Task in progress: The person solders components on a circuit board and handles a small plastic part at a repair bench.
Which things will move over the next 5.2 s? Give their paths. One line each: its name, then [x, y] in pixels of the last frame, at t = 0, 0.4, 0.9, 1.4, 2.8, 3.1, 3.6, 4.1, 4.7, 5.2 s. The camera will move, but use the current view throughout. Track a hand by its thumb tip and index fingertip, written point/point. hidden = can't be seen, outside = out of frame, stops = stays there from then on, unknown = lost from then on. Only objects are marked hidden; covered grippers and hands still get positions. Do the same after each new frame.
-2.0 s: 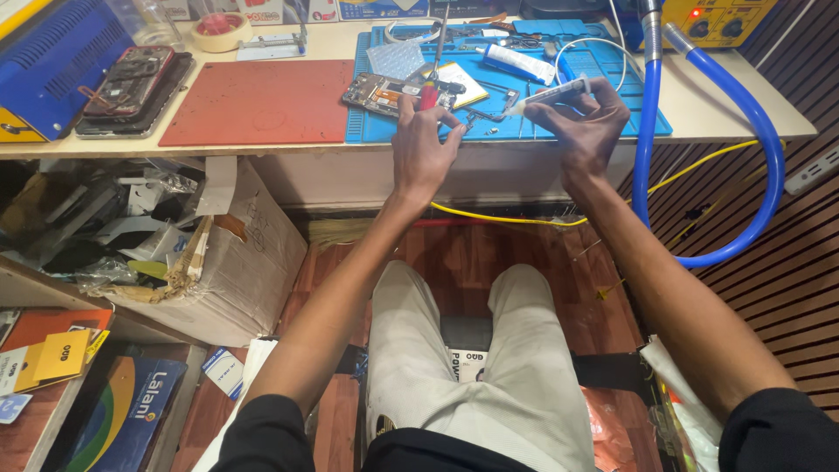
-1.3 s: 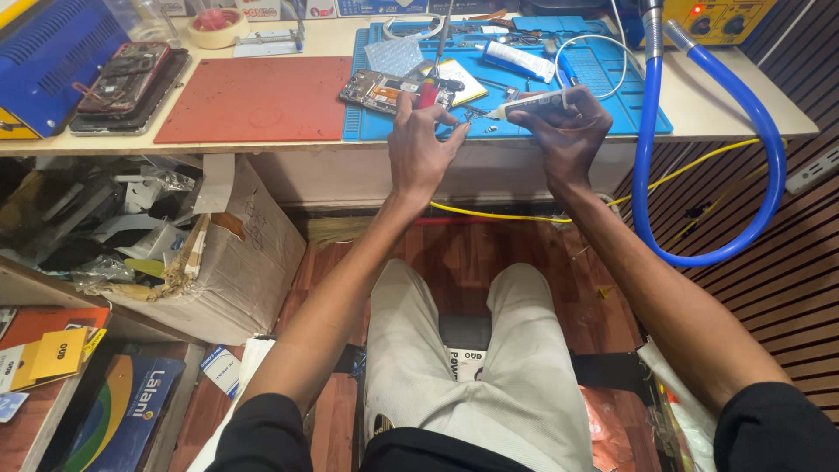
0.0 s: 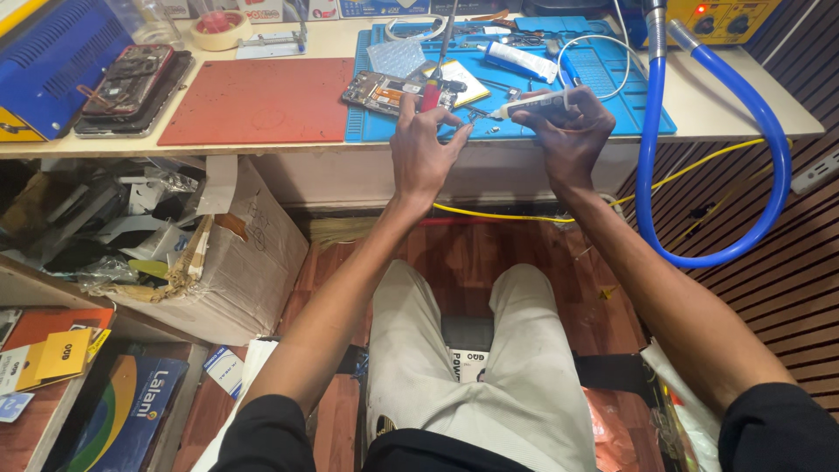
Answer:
flux tube with needle tip: [539, 104] [536, 103] [536, 102] [540, 102] [540, 103] [536, 105] [531, 108] [529, 110] [568, 61] [573, 66]
right hand: [514, 110]/[540, 102] [513, 110]/[535, 104] [514, 111]/[534, 102] [517, 111]/[535, 102] [516, 112]/[536, 103] [514, 113]/[532, 104] [510, 117]/[526, 105] [511, 118]/[525, 108] [580, 62]/[578, 66] [584, 66]/[589, 75]

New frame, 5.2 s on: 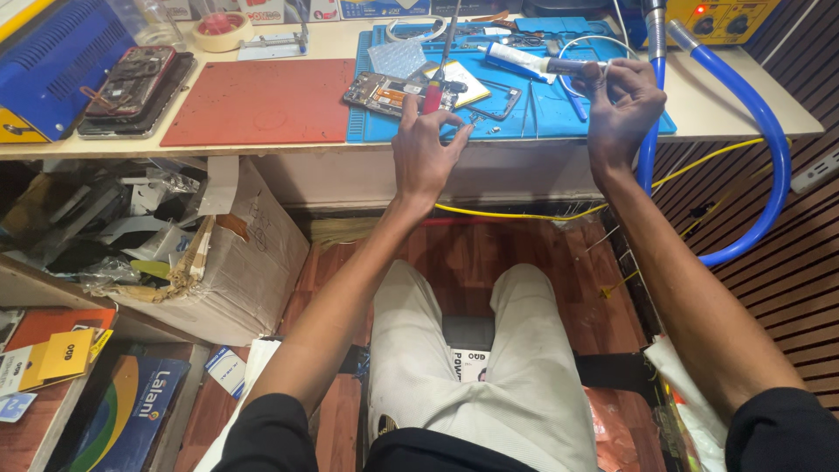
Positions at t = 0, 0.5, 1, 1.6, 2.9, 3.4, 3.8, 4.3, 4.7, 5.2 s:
red and yellow soldering iron: [431, 100] [432, 98] [438, 60] [449, 62] [573, 64] [573, 71] [566, 75] [562, 90] [562, 91] [555, 93]
flux tube with needle tip: [572, 67] [560, 89] [548, 97] stops
small circuit board: [472, 121] [472, 121] [472, 121] hidden [464, 125] [440, 104] [442, 112] [446, 114] stops
left hand: [471, 128]/[456, 122] [470, 126]/[456, 120] [471, 85]/[463, 57] [483, 78]/[467, 37] [467, 128]/[452, 126] [446, 115]/[440, 94] [445, 118]/[448, 94] [446, 117]/[449, 99] [459, 122]/[447, 98] [462, 125]/[450, 100]
right hand: [582, 67]/[587, 76] [564, 86]/[583, 75] [508, 131]/[512, 147] [480, 124]/[501, 77] [607, 65]/[608, 56] [604, 67]/[605, 54] [576, 75]/[590, 61] [587, 78]/[592, 78] [589, 80]/[589, 80] [580, 81]/[581, 79]

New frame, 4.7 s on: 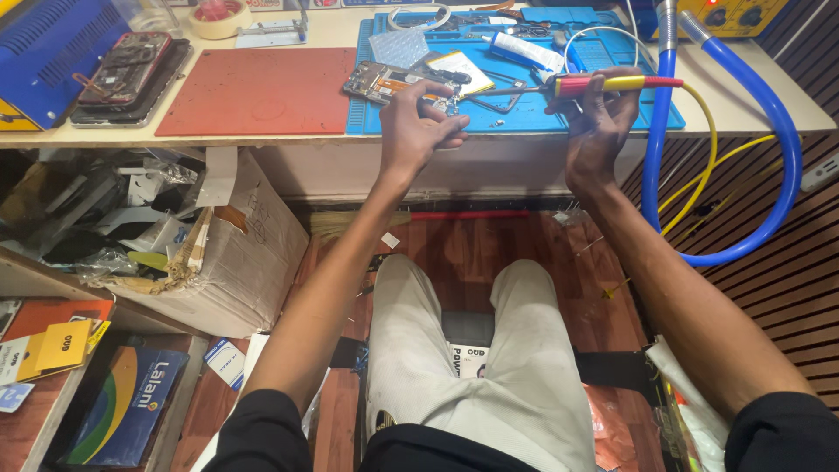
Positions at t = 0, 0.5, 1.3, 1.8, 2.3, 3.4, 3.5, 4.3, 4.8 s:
red and yellow soldering iron: [572, 85] [564, 88] [565, 88] [566, 88] [565, 86] [562, 88] [563, 90] [590, 59] [588, 29]
left hand: [465, 117]/[454, 92] [469, 120]/[456, 94] [469, 123]/[458, 97] [469, 123]/[456, 98] [469, 122]/[456, 98] [468, 120]/[455, 99] [468, 120]/[455, 98] [469, 120]/[462, 91] [457, 74]/[452, 59]
right hand: [600, 75]/[600, 75] [590, 75]/[592, 73] [589, 77]/[591, 76] [590, 78]/[592, 75] [589, 76]/[590, 74] [587, 76]/[590, 73] [587, 78]/[591, 73] [611, 52]/[625, 47] [613, 22]/[609, 17]

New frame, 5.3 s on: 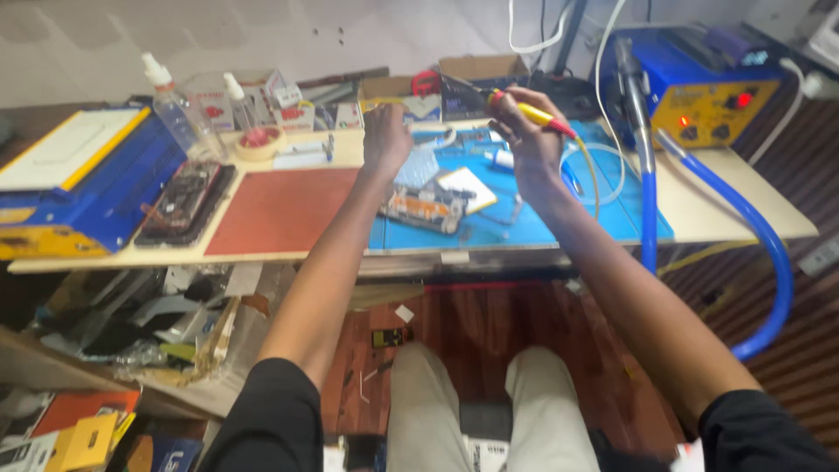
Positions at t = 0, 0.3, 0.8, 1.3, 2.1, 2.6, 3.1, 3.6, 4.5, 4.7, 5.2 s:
red and yellow soldering iron: [503, 102] [487, 132] [473, 145] [458, 149] [511, 149] [524, 142] [520, 144] [522, 141] [541, 133] [524, 136] [486, 161]
green solder wire spool: hidden hidden hidden [377, 133] [428, 166] [427, 162] [432, 161] [432, 164] [430, 162] [435, 165] [453, 179]
left hand: [403, 125]/[405, 110] [395, 149]/[399, 135] [387, 138]/[383, 133] [381, 135]/[369, 123] [423, 161]/[430, 146] [431, 166]/[426, 151] [435, 166]/[430, 151] [433, 166]/[430, 154] [435, 175]/[431, 148] [432, 171]/[434, 148] [442, 175]/[444, 158]
right hand: [509, 98]/[509, 90] [487, 136]/[488, 130] [473, 150]/[475, 143] [460, 153]/[460, 145] [521, 147]/[517, 135] [544, 141]/[541, 135] [538, 138]/[533, 136] [539, 139]/[534, 135] [562, 135]/[552, 124] [525, 143]/[527, 133] [478, 178]/[474, 166]

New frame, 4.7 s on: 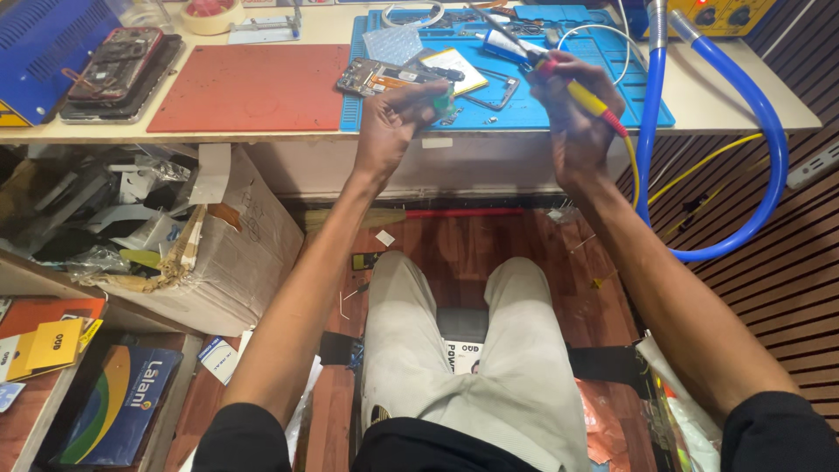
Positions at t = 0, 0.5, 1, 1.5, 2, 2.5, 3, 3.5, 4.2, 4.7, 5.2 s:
red and yellow soldering iron: [551, 69] [506, 99] [487, 86] [416, 75] [456, 76] [457, 81] [460, 79] [450, 85] [494, 67] [533, 62] [527, 72]
green solder wire spool: [443, 104] [465, 121] [471, 147] [426, 123] [457, 129] [457, 134] [458, 133] [451, 134] [479, 125] [483, 108] [498, 116]
left hand: [440, 111]/[442, 82] [452, 115]/[455, 95] [478, 110]/[491, 100] [423, 98]/[421, 83] [458, 100]/[461, 80] [459, 101]/[463, 87] [455, 102]/[458, 79] [449, 104]/[453, 88] [469, 89]/[485, 88] [460, 93]/[478, 84] [485, 126]/[502, 95]
right hand: [550, 78]/[554, 65] [494, 120]/[491, 104] [490, 107]/[506, 82] [460, 171]/[458, 183] [458, 187]/[459, 192] [471, 175]/[466, 177] [477, 177]/[466, 179] [516, 211]/[494, 217] [546, 81]/[542, 59] [516, 93]/[517, 84] [508, 109]/[508, 93]

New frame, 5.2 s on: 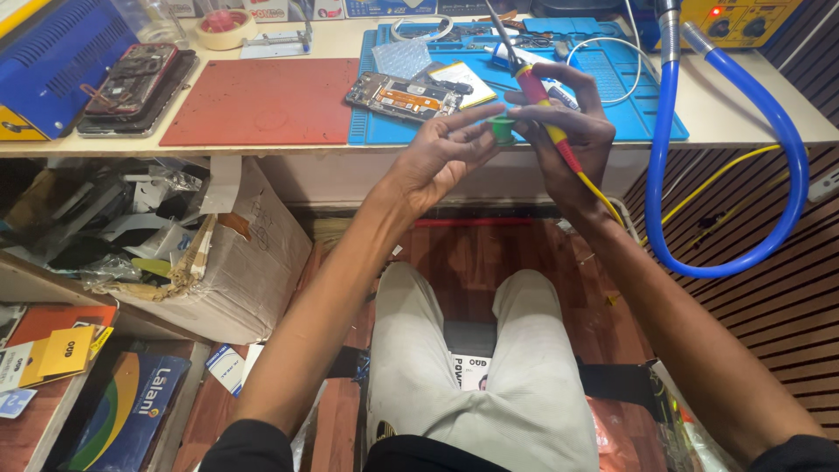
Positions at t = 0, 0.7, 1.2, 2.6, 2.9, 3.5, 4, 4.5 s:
red and yellow soldering iron: [531, 87] [520, 97] [522, 100] [572, 96] [573, 100] [565, 98] stops
green solder wire spool: [501, 130] [482, 114] [483, 117] [442, 103] [437, 100] stops
left hand: [488, 139]/[505, 108] [487, 131]/[483, 115] [482, 135]/[483, 109] [456, 118]/[442, 93] [453, 117]/[438, 91] [443, 109]/[429, 84] stops
right hand: [511, 123]/[511, 107] [490, 139]/[496, 118] [493, 142]/[501, 125] [607, 85]/[594, 89] [604, 84]/[597, 92] [592, 89]/[606, 85] [588, 87]/[598, 85] [582, 90]/[594, 87]

